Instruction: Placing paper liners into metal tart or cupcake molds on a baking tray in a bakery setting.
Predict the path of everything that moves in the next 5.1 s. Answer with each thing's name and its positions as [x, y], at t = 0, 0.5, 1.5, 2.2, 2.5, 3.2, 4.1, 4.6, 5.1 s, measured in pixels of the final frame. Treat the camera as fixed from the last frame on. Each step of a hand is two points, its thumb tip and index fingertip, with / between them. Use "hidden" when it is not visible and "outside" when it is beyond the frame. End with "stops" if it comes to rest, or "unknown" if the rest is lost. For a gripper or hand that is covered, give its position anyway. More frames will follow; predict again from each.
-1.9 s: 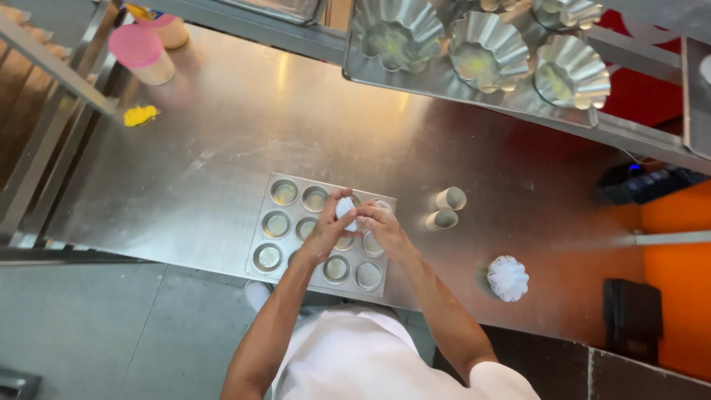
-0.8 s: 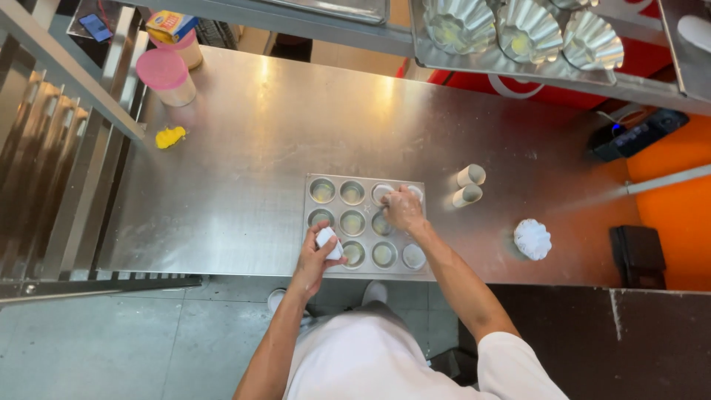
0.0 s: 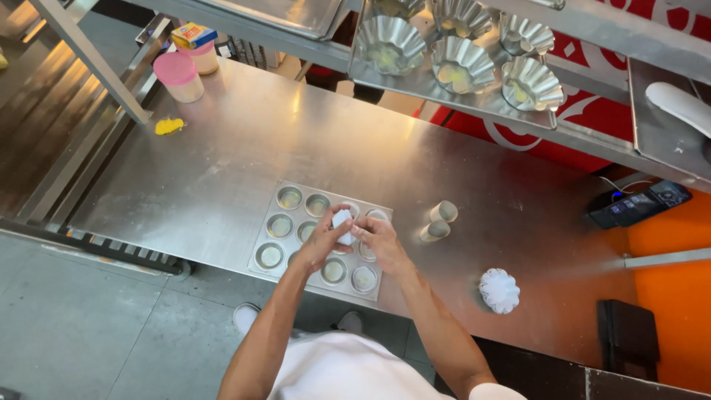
stack of small white cupcake liners: [343, 226] [310, 233] [294, 240] [275, 239] [269, 244] [318, 266] [271, 257] [279, 269] [284, 259]
left hand: [352, 219]/[348, 205] [319, 232]/[322, 219] [299, 247]/[299, 223] [277, 246]/[286, 224] [272, 251]/[281, 227] [314, 250]/[321, 253] [273, 245]/[278, 240] [281, 259]/[284, 250] [287, 261]/[294, 245]
right hand: [346, 226]/[347, 224] [327, 250]/[331, 248] [339, 255]/[331, 248] [333, 254]/[329, 245] [334, 257]/[329, 246] [323, 289]/[325, 275] [325, 276]/[325, 274] [330, 289]/[325, 284] [285, 276]/[292, 264]

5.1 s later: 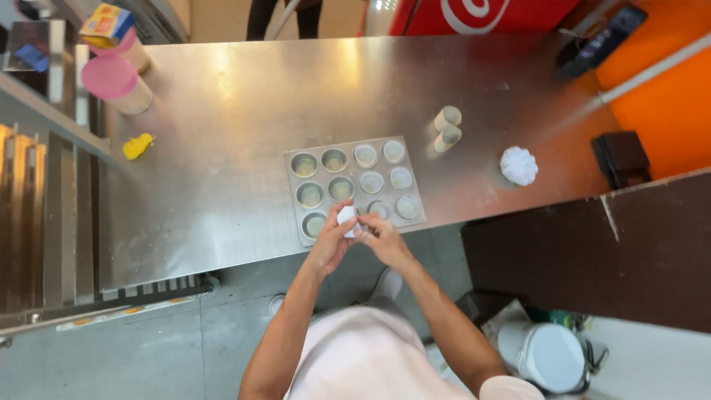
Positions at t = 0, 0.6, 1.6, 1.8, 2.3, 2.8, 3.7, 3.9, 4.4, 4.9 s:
stack of small white cupcake liners: [348, 220] [342, 215] [311, 222] [322, 202] [324, 183] [308, 198] [273, 222] [310, 191] [339, 163] [317, 172]
small white cupcake liner: hidden [357, 211] [348, 219] stops
left hand: [355, 219]/[351, 203] [351, 214]/[341, 197] [319, 219]/[311, 202] [331, 199]/[320, 181] [332, 179]/[317, 164] [311, 190]/[301, 181] [278, 218]/[271, 203] [320, 189]/[308, 172] [351, 155]/[335, 145] [324, 166]/[313, 153]
right hand: [356, 234]/[354, 221] [360, 222]/[360, 219] [332, 223]/[327, 216] [332, 214]/[325, 210] [331, 198]/[330, 187] [351, 186]/[347, 181] [341, 185]/[330, 183] [318, 207]/[311, 197] [351, 174]/[349, 172] [330, 180]/[329, 177]

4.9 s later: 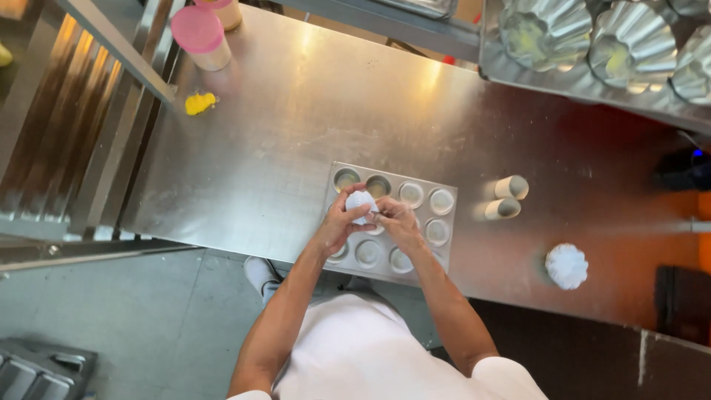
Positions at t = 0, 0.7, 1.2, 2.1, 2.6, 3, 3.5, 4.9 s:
stack of small white cupcake liners: [360, 206] [343, 204] [326, 214] [295, 214] [347, 200] [285, 214] [264, 216] [266, 225]
left hand: [370, 206]/[363, 186] [354, 208]/[351, 187] [338, 209]/[328, 193] [305, 216]/[305, 196] [354, 200]/[352, 182] [288, 205]/[284, 195] [271, 212]/[272, 198] [277, 225]/[270, 204]
right hand: [369, 218]/[370, 215] [352, 217]/[352, 211] [383, 198]/[379, 197] [359, 221]/[354, 204] [353, 214]/[356, 210] [350, 198]/[343, 194] [349, 196]/[339, 191] [341, 235]/[335, 221]

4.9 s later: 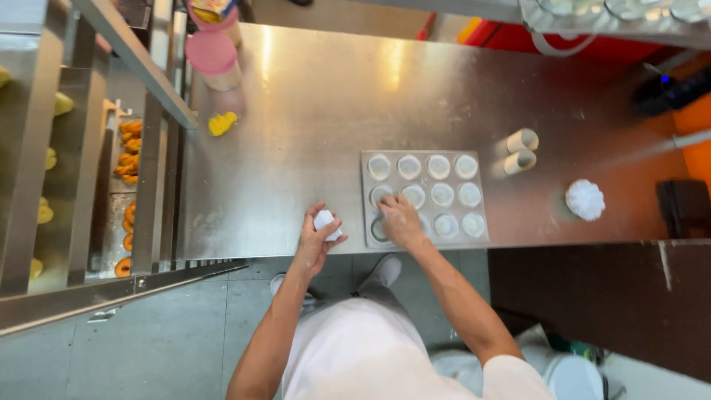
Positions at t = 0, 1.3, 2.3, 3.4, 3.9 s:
stack of small white cupcake liners: [327, 224] [341, 249] [369, 265] [370, 299] [399, 271]
left hand: [340, 221]/[323, 205] [353, 245]/[344, 231] [386, 271]/[363, 240] [392, 297]/[352, 278] [423, 270]/[380, 245]
right hand: [387, 221]/[378, 209] [396, 243]/[391, 238] [446, 218]/[428, 212] [397, 228]/[389, 232] [506, 229]/[501, 220]

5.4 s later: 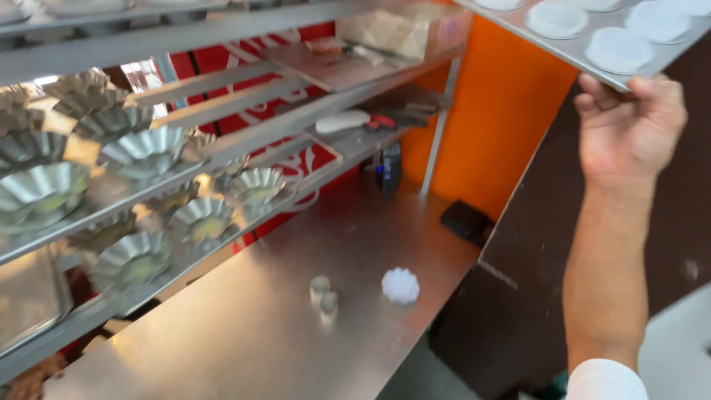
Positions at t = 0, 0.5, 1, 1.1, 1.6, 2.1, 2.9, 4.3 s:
twelve-cup metal muffin pan: [611, 24] outside hidden hidden hidden outside outside hidden
stack of small white cupcake liners: hidden hidden [328, 377] [328, 360] [383, 293] [462, 12] hidden hidden
baking tray of fluted tart molds: [178, 217] [178, 217] [178, 217] [178, 217] [178, 217] [178, 217] [178, 217] outside
right hand: [635, 84]/[635, 85] outside [407, 27]/[404, 41] [391, 155]/[379, 166] [384, 310]/[389, 296] [459, 22]/outside [351, 224]/[344, 225] [354, 353]/[346, 358]

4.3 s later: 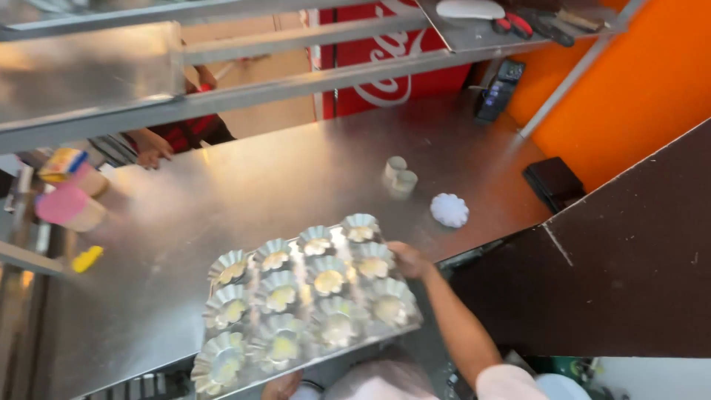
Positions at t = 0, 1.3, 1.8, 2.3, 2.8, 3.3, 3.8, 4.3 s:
baking tray of fluted tart molds: [306, 302] [308, 256] stops
large white fluted paper liner: hidden [406, 215] [405, 216] [391, 237] [382, 255] [381, 253] [391, 254] [395, 251]
right hand: [385, 249]/[376, 250] [408, 237]/[405, 239] [406, 236]/[407, 232] [394, 258]/[388, 258] [386, 275]/[384, 275] [395, 283]/[385, 276] [405, 259]/[396, 260] [429, 247]/[425, 230]

